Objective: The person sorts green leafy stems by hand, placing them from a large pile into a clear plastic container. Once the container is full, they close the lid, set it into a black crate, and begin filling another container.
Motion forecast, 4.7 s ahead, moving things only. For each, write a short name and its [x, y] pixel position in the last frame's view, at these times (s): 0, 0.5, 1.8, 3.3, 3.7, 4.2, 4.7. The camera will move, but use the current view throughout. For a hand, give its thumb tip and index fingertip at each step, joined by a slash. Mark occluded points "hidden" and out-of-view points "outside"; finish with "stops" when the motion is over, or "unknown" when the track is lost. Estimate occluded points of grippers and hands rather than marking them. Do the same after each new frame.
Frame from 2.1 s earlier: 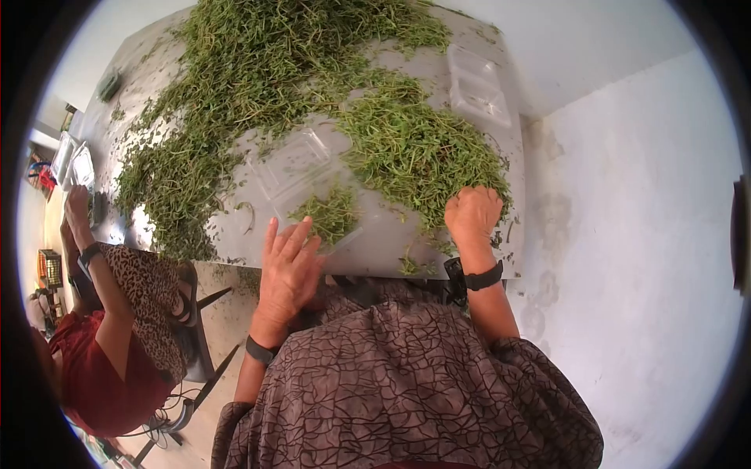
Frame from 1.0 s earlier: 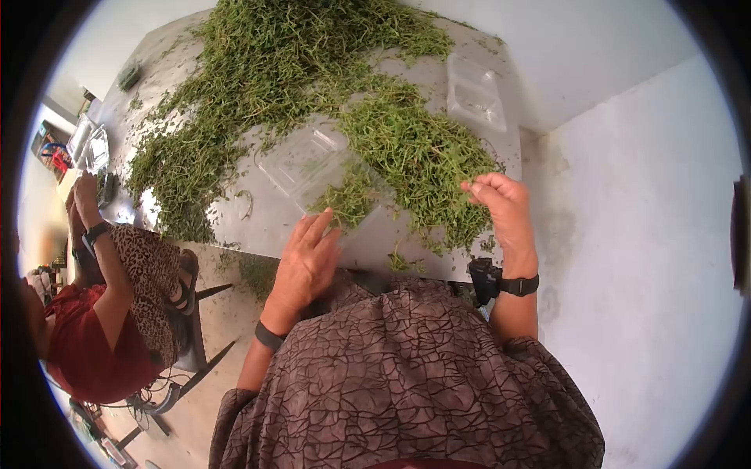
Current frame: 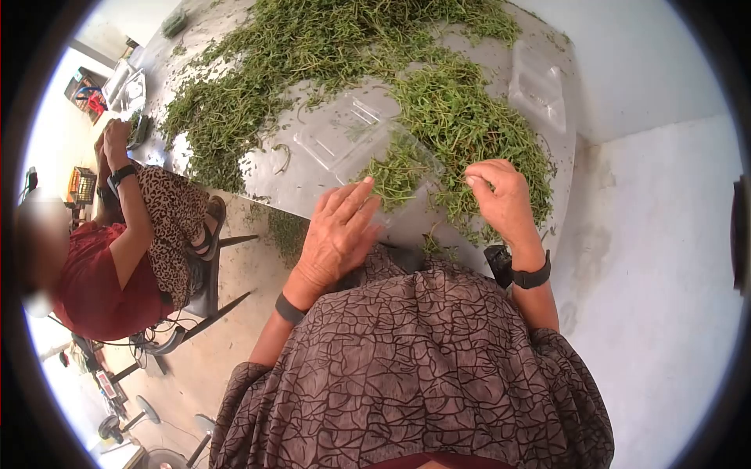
green leafy stem: hidden hidden [475, 193] [424, 170] [431, 174] hidden hidden
left hand: [370, 228]/[375, 197] [389, 231]/[393, 202] [354, 228]/[357, 204] [385, 208]/[384, 181] [416, 204]/[421, 171] [425, 203]/[426, 169] [424, 203]/[421, 181]
right hand: [471, 178]/[469, 174] [466, 206]/[468, 197] [477, 191]/[482, 185] [449, 166]/[453, 162] [487, 183]/[488, 180] [480, 190]/[481, 185] [483, 183]/[483, 177]

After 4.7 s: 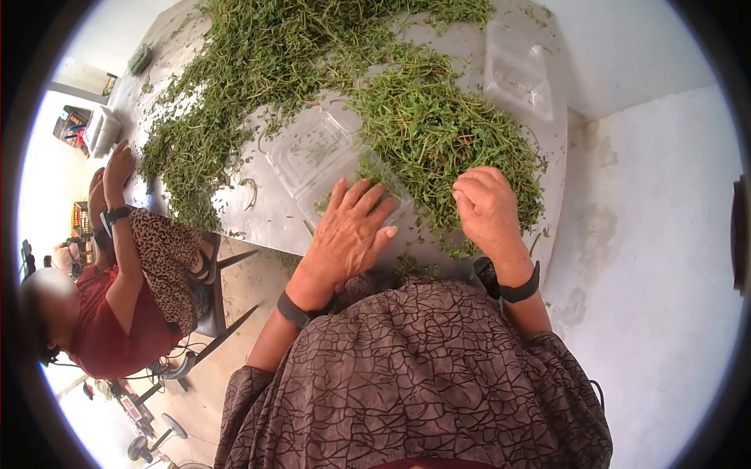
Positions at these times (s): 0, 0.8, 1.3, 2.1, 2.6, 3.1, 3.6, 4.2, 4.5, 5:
green leafy stem: hidden hidden hidden hidden hidden hidden [489, 163] [384, 183] hidden hidden
left hand: [391, 227]/[388, 201] [394, 225]/[390, 196] [376, 225]/[368, 197] [332, 225]/[331, 199] [375, 223]/[370, 194] [374, 227]/[368, 199] [367, 227]/[363, 198] [339, 227]/[337, 198] [361, 224]/[360, 192] [386, 225]/[382, 195]
right hand: [457, 196]/[457, 189] [460, 196]/[457, 185] [467, 187]/[467, 183] [423, 170]/[420, 155] [499, 171]/[502, 159] [496, 166]/[496, 149] [501, 163]/[503, 154] [403, 184]/[405, 177] [459, 173]/[462, 167] [490, 182]/[493, 181]

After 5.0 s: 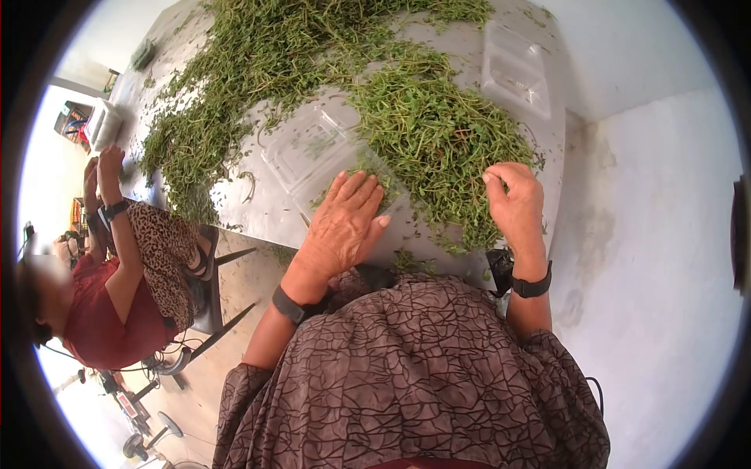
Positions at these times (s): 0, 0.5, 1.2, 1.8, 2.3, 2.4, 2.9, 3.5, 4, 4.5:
green leafy stem: hidden hidden [486, 186] [357, 203] hidden hidden hidden hidden hidden hidden
left hand: [382, 217]/[379, 188] [377, 216]/[374, 186] [297, 236]/[302, 221] [296, 239]/[299, 222] [358, 240]/[356, 210] [362, 242]/[358, 212] [353, 245]/[348, 219] [349, 247]/[347, 221] [343, 244]/[345, 222] [335, 245]/[337, 227]
right hand: [487, 176]/[490, 175] [492, 189]/[494, 184] [490, 189]/[489, 187] [375, 208]/[372, 198] [451, 210]/[450, 207] [464, 207]/[463, 204] [486, 147]/[486, 144] [465, 139]/[465, 141] [402, 163]/[401, 153] [440, 133]/[432, 122]

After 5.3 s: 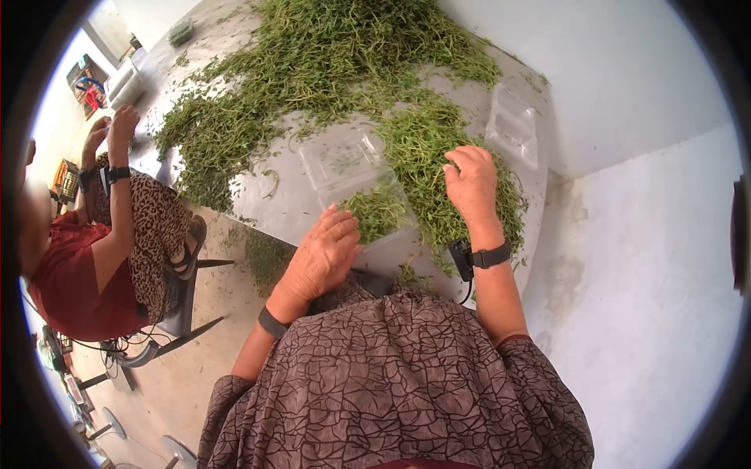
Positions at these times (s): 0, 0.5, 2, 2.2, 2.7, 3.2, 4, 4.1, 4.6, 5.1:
right hand: [446, 167]/[449, 157] [437, 156]/[437, 151] [422, 194]/[417, 183] [424, 197]/[421, 187] [424, 200]/[422, 189] [409, 214]/[407, 200] [414, 235]/[413, 220] [411, 236]/[411, 222] [390, 234]/[402, 230] [465, 192]/[467, 178]

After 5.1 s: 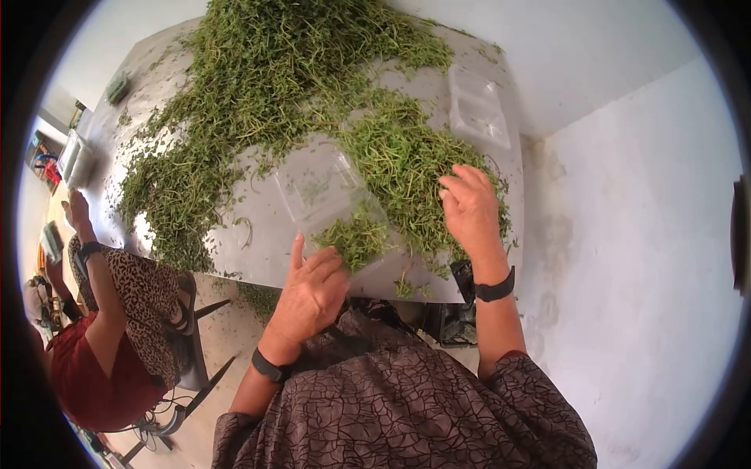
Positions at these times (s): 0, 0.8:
left hand: [342, 287]/[344, 277] [327, 289]/[328, 280]
right hand: [444, 195]/[443, 180] [387, 165]/[392, 157]

